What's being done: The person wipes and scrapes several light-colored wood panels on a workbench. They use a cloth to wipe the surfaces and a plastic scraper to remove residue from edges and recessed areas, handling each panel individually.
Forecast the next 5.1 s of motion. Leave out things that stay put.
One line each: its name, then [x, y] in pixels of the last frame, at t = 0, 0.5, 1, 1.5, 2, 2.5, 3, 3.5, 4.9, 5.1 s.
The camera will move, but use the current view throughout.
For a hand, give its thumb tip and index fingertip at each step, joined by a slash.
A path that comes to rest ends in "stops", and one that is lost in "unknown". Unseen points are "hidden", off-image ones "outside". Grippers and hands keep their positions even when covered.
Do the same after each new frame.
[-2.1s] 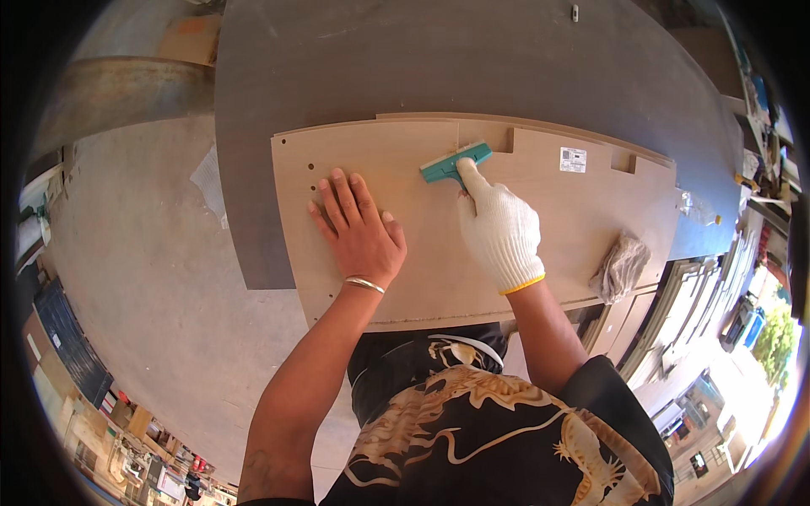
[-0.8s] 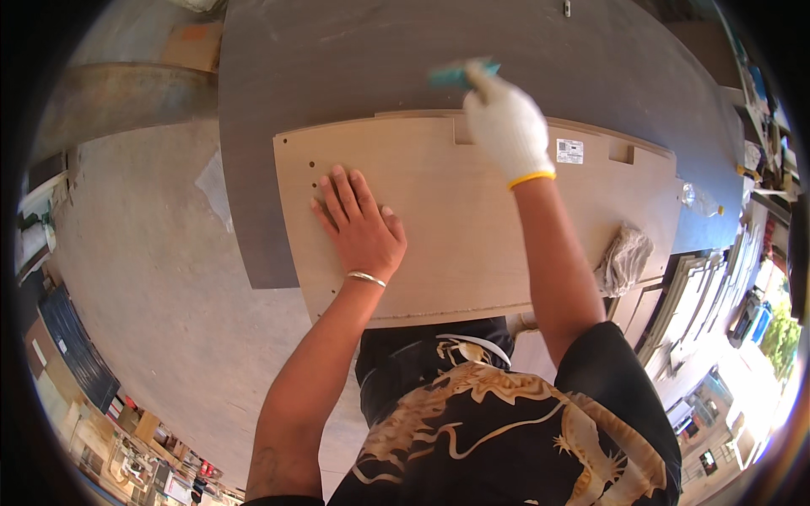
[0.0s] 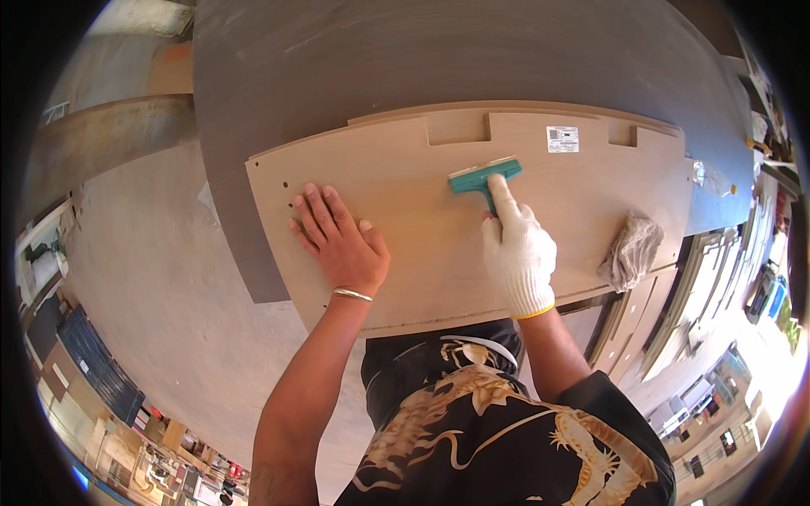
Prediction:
teal plastic scraper: [487, 182] [491, 154] [493, 141] [490, 133] [492, 140] [569, 35] [562, 56] stops
beige wiping cloth: [632, 250] [632, 250] [632, 250] [632, 250] [632, 250] [632, 250] [632, 250] [627, 231] [663, 165] [679, 160]
left hand: [364, 225]/[325, 187] [359, 225]/[324, 188] [359, 227]/[324, 188] [357, 224]/[320, 189] [352, 223]/[319, 186] [347, 220]/[314, 185] [329, 218]/[299, 184] [318, 209]/[289, 183] [317, 204]/[283, 186] [313, 202]/[280, 185]
right hand: [491, 220]/[495, 181] [494, 190]/[504, 154] [498, 173]/[503, 141] [500, 167]/[499, 137] [499, 160]/[499, 136] [566, 45]/[566, 20] [609, 74]/[609, 59] [596, 261]/[624, 222] [652, 162]/[661, 145] [660, 162]/[666, 146]

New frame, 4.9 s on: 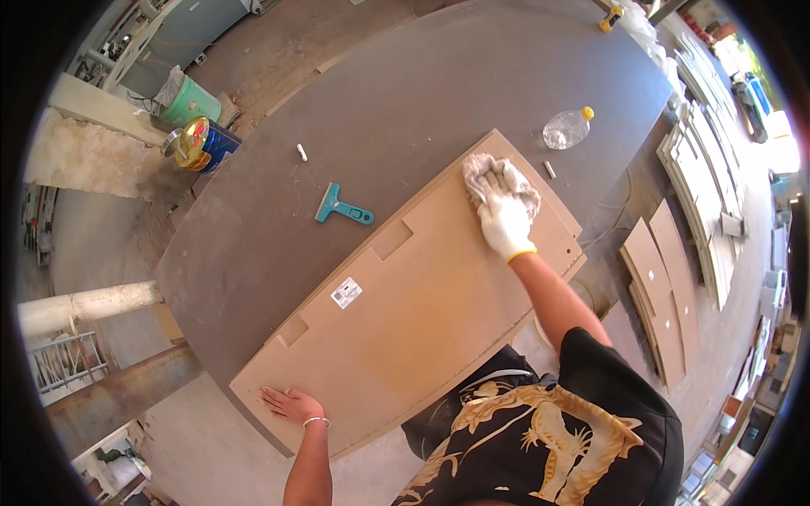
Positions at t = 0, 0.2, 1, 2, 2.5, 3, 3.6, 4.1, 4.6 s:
beige wiping cloth: [499, 185] [500, 170] [567, 233] [458, 305] [466, 250] [470, 161] [395, 285] [321, 336] [318, 344]
left hand: [284, 391]/[262, 387] [282, 390]/[260, 387] [279, 391]/[257, 387] [271, 382]/[251, 380] [278, 390]/[255, 389] [289, 393]/[264, 390] [299, 388]/[271, 386] [301, 384]/[272, 382] [303, 382]/[274, 381]
right hand: [485, 195]/[483, 170] [480, 195]/[476, 174] [538, 242]/[543, 222] [457, 329]/[446, 319] [477, 278]/[468, 253] [479, 185]/[471, 159] [425, 310]/[400, 288] [336, 340]/[316, 324] [336, 351]/[313, 332]

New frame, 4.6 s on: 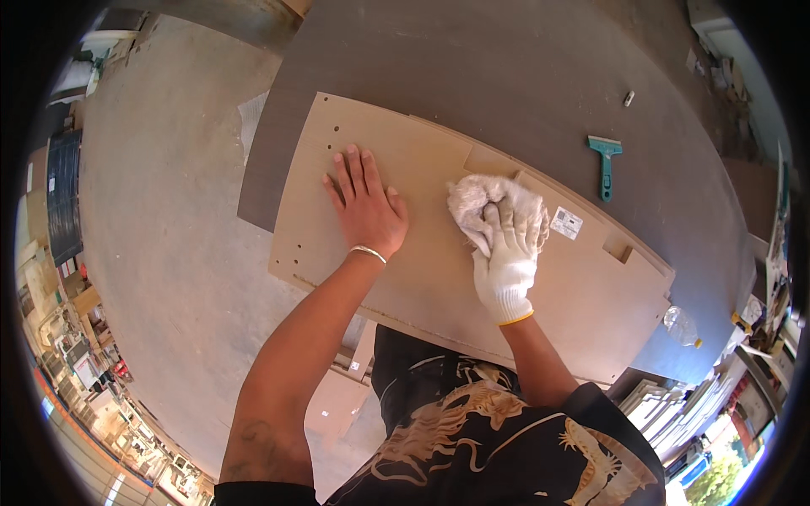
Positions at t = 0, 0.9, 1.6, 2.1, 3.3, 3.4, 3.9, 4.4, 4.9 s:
beige wiping cloth: [495, 210] [521, 214] [476, 187] [316, 99] [598, 418] [594, 424] [563, 448] [552, 449] [544, 455]
light wood panel with two notches: [456, 250] [456, 250] [456, 250] [456, 250] [497, 215] [498, 215] [497, 262] [567, 143] [515, 193]
left hand: [386, 191]/[363, 152] [383, 192]/[360, 153] [404, 194]/[374, 155] [436, 208]/[422, 173] [500, 313]/[529, 295] [503, 311]/[532, 293] [469, 380]/[509, 362] [653, 146]/[638, 86] [586, 148]/[567, 125]
right hand: [479, 226]/[491, 189] [501, 249]/[515, 221] [469, 219]/[475, 183] [352, 130]/[337, 99] [602, 417]/[606, 399] [597, 425]/[602, 406] [562, 450]/[571, 430] [542, 460]/[553, 441] [531, 476]/[542, 454]

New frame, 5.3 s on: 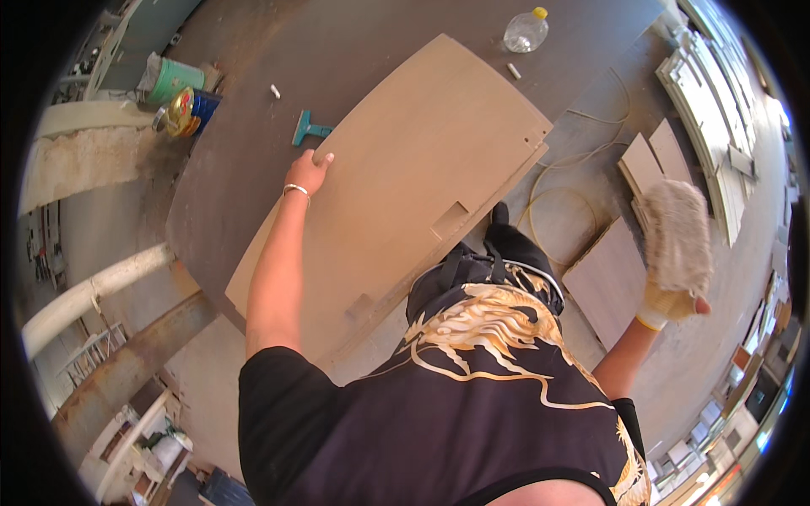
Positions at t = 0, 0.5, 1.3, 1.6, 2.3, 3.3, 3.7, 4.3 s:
teal plastic scraper: [311, 129] [311, 129] [311, 129] [311, 129] [311, 129] [535, 209] [520, 196] [497, 210]
beige wiping cloth: [676, 237] [635, 101] [490, 111] [473, 122] [458, 141] stops
light wood panel with two notches: [392, 196] [394, 199] [399, 214] [405, 218] [394, 205] stops
left hand: [332, 156]/[311, 150] [358, 193]/[332, 177] [475, 264]/[438, 264] [482, 263]/[450, 251] [480, 259]/[458, 234] [353, 280]/[330, 288] [352, 281]/[329, 288] [360, 273]/[336, 281]
right hand: [705, 310]/[694, 229] [661, 125]/[650, 103] [519, 93]/[504, 84] [503, 102]/[488, 97] [338, 119]/[332, 102] [558, 212]/[536, 207] [543, 202]/[522, 194] [523, 219]/[498, 207]

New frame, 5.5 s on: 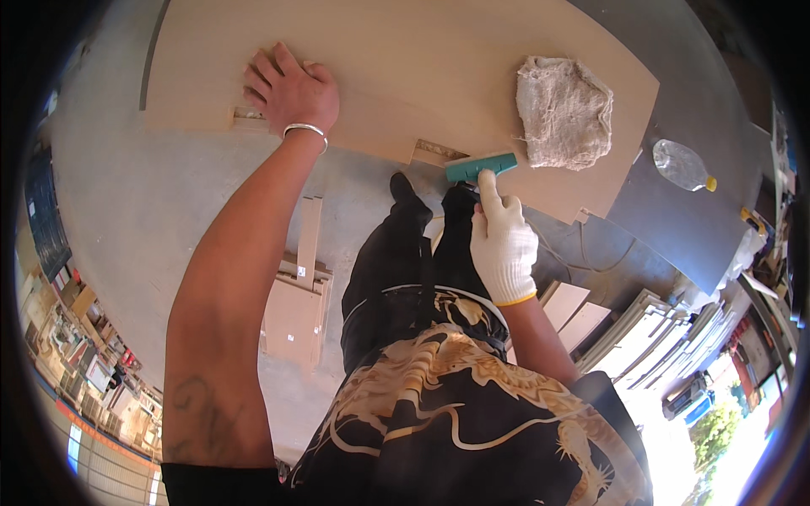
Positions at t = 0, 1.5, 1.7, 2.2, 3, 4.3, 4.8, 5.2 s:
teal plastic scraper: [482, 173] [488, 149] [477, 145] [454, 138] [428, 119] [421, 197] [329, 80] [303, 123]
left hand: [308, 64]/[278, 44] [308, 67]/[270, 48] [309, 68]/[271, 48] [312, 67]/[275, 47] [317, 65]/[278, 48] [326, 60]/[289, 43] [453, 102]/[441, 56] [380, 125]/[375, 67]
right hand: [481, 214]/[488, 178] [515, 174]/[493, 151] [515, 174]/[493, 150] [498, 161]/[469, 140] [477, 114]/[444, 120] [466, 181]/[436, 195] [392, 89]/[357, 57] [341, 146]/[320, 112]

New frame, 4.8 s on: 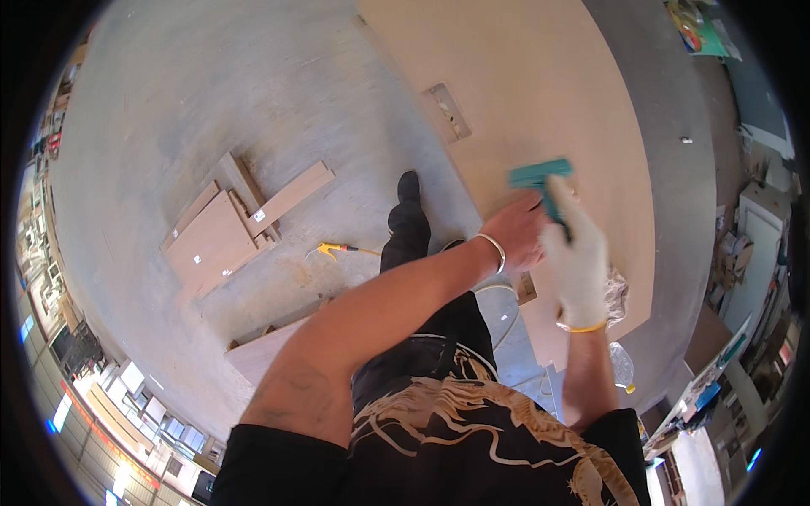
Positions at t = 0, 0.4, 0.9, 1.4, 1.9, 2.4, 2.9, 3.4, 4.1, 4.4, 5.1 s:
teal plastic scraper: [544, 185] [478, 172] [489, 149] [474, 117] [475, 103] [471, 88] [462, 84] [446, 89] [507, 115] [515, 150] [500, 148]
left hand: [546, 241]/[570, 210] [514, 227]/[549, 189] [530, 233]/[566, 201] [566, 265]/[583, 235] [553, 260]/[570, 227] [554, 258]/[577, 219] unknown
right hand: [554, 224]/[557, 179] [473, 208]/[483, 168] [491, 187]/[497, 144] [493, 162]/[485, 124] [505, 130]/[480, 98] [515, 100]/[475, 87] [504, 87]/[467, 86] [494, 88]/[455, 89] [550, 116]/[513, 111] [557, 152]/[517, 147] [542, 149]/[504, 148]

